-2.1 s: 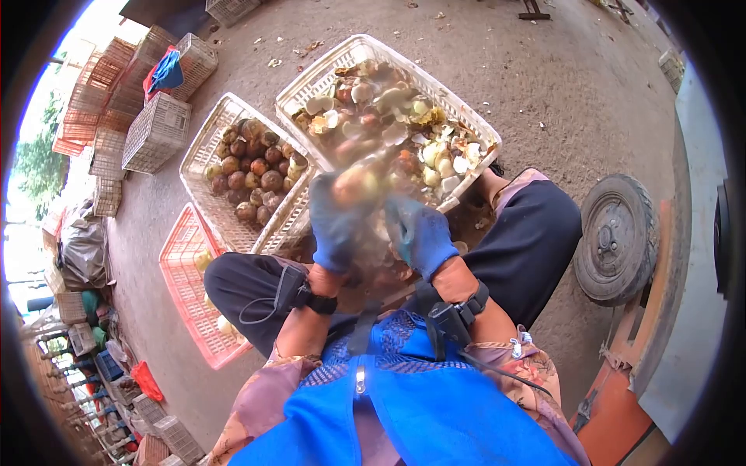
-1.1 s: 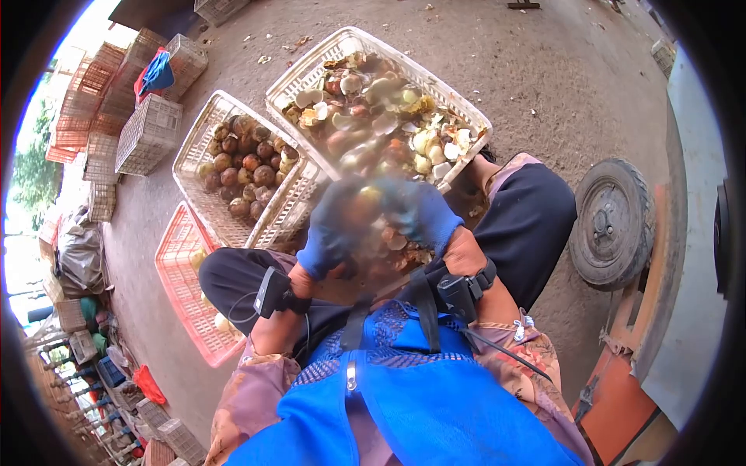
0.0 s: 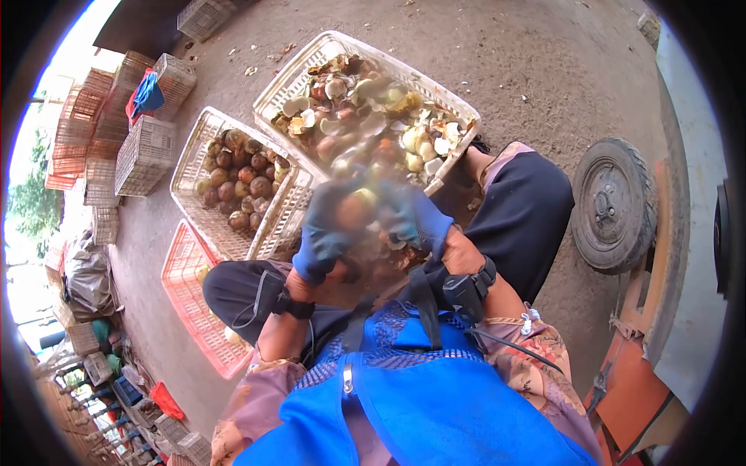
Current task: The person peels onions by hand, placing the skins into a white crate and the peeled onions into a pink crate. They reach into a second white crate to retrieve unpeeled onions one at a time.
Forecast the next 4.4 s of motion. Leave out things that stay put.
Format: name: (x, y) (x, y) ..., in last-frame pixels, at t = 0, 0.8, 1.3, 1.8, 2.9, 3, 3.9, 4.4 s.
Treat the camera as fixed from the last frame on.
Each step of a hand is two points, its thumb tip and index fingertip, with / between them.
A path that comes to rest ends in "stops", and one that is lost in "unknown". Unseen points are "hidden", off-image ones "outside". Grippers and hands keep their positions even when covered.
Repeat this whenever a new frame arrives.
onion: (356, 206) (323, 155) (365, 156) (365, 165) (351, 172) (346, 173) (320, 201) (179, 311)
small paring knife: hidden (385, 152) (407, 137) (392, 142) hidden hidden hidden (412, 149)
left hand: (366, 235)/(351, 188) (344, 171)/(333, 152) (367, 179)/(357, 133) (378, 193)/(361, 150) (349, 178)/(357, 162) (355, 180)/(357, 165) (316, 197)/(311, 180) (175, 311)/(172, 309)
right hand: (380, 199)/(365, 202) (376, 188)/(380, 169) (382, 167)/(381, 143) (375, 186)/(369, 162) (393, 166)/(393, 153) (416, 154)/(418, 138) (351, 191)/(347, 187) (395, 157)/(391, 147)

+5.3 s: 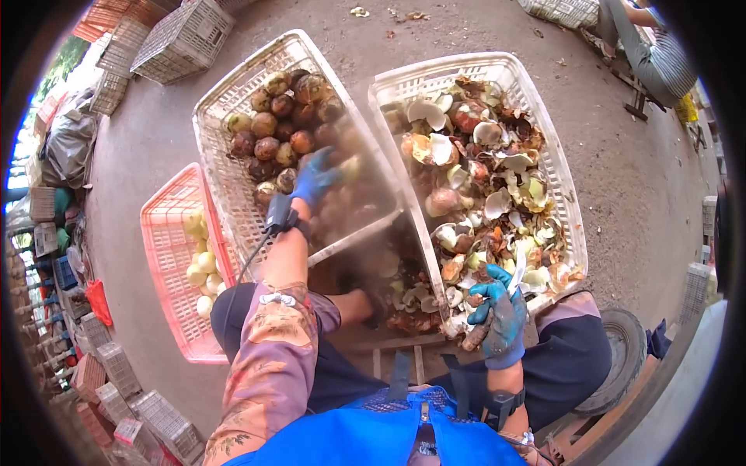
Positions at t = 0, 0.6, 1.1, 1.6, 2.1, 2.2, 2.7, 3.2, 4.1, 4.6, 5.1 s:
onion: (342, 168) (333, 156) (464, 341) (478, 323) (466, 295) (470, 300) (466, 300) (486, 302) (491, 320) (484, 309) (489, 312)
small paring knife: (514, 283) (498, 276) hidden hidden hidden hidden hidden hidden (529, 287) stops
left hand: (339, 170)/(328, 149) (331, 159)/(339, 144) (468, 371)/(482, 318) (472, 356)/(484, 326) (465, 312)/(467, 284) (468, 315)/(470, 291) (481, 317)/(485, 298) (491, 328)/(513, 315) (493, 340)/(501, 302) (485, 325)/(494, 302) (488, 337)/(495, 310)
right hand: (497, 282)/(489, 270) (483, 286)/(481, 266) (473, 351)/(477, 322) (532, 321)/(539, 304) (466, 340)/(478, 331) (468, 341)/(480, 330) (474, 321)/(480, 307) (490, 307)/(491, 303) (503, 309)/(503, 297) (506, 329)/(507, 311) (513, 309)/(513, 288)

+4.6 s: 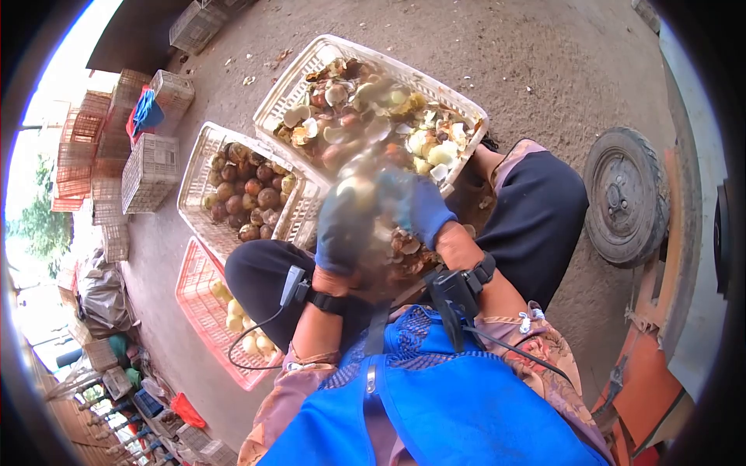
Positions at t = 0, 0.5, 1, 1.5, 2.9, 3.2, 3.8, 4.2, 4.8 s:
left hand: (363, 202)/(364, 183) (361, 206)/(354, 185) (364, 207)/(350, 183) (372, 227)/(357, 197) (352, 202)/(352, 194) (359, 210)/(342, 190) (367, 207)/(359, 189) (344, 196)/(348, 192) (360, 207)/(353, 192)
right hand: (380, 194)/(372, 181) (394, 180)/(390, 168) (379, 202)/(379, 175) (363, 215)/(367, 171) (373, 207)/(372, 207) (373, 223)/(373, 215) (386, 205)/(388, 194) (378, 215)/(370, 200) (396, 201)/(398, 191)

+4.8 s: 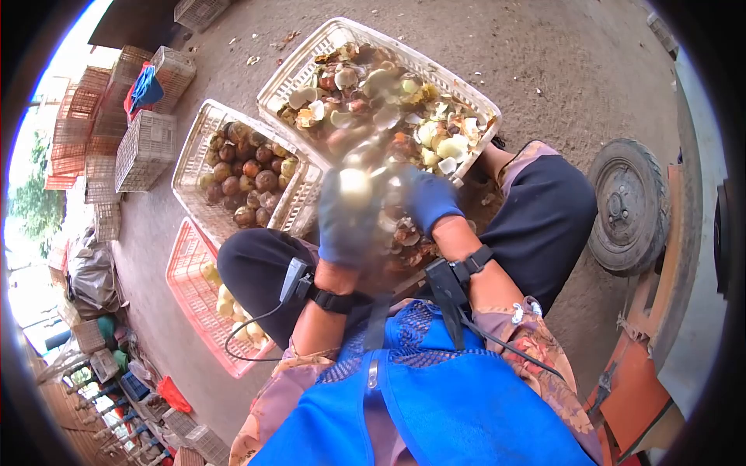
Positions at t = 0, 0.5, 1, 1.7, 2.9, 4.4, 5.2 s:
onion: (353, 184) (359, 182) (367, 196) (360, 185) (361, 186) (363, 185) (379, 187)
small paring knife: hidden (390, 157) (407, 154) (381, 153) hidden hidden hidden
left hand: (368, 195)/(361, 179) (381, 205)/(368, 170) (374, 219)/(365, 179) (378, 203)/(371, 161) (378, 210)/(377, 178) (373, 201)/(365, 172) (386, 214)/(389, 180)
right hand: (404, 191)/(406, 181) (384, 190)/(378, 180) (393, 179)/(387, 179) (380, 200)/(378, 169) (404, 203)/(398, 191) (397, 190)/(394, 186) (395, 188)/(400, 187)

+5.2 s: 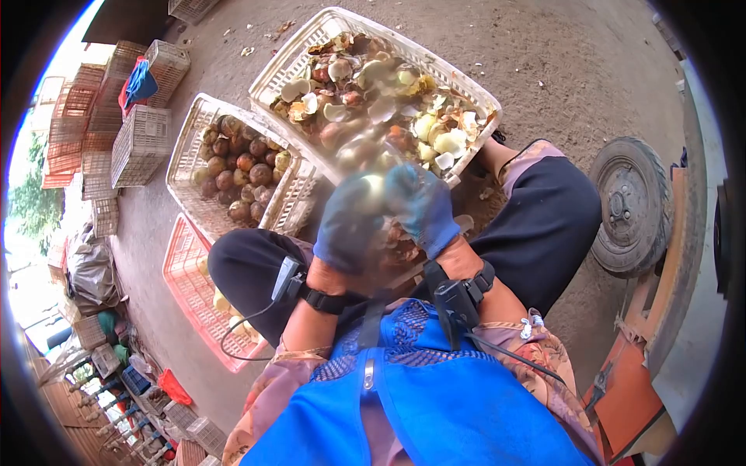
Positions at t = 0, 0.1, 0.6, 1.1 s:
left hand: (378, 214)/(381, 179) (375, 205)/(372, 174) (363, 204)/(366, 172) (380, 209)/(374, 172)
right hand: (387, 188)/(392, 187) (382, 193)/(386, 187) (379, 202)/(380, 191) (397, 175)/(392, 167)

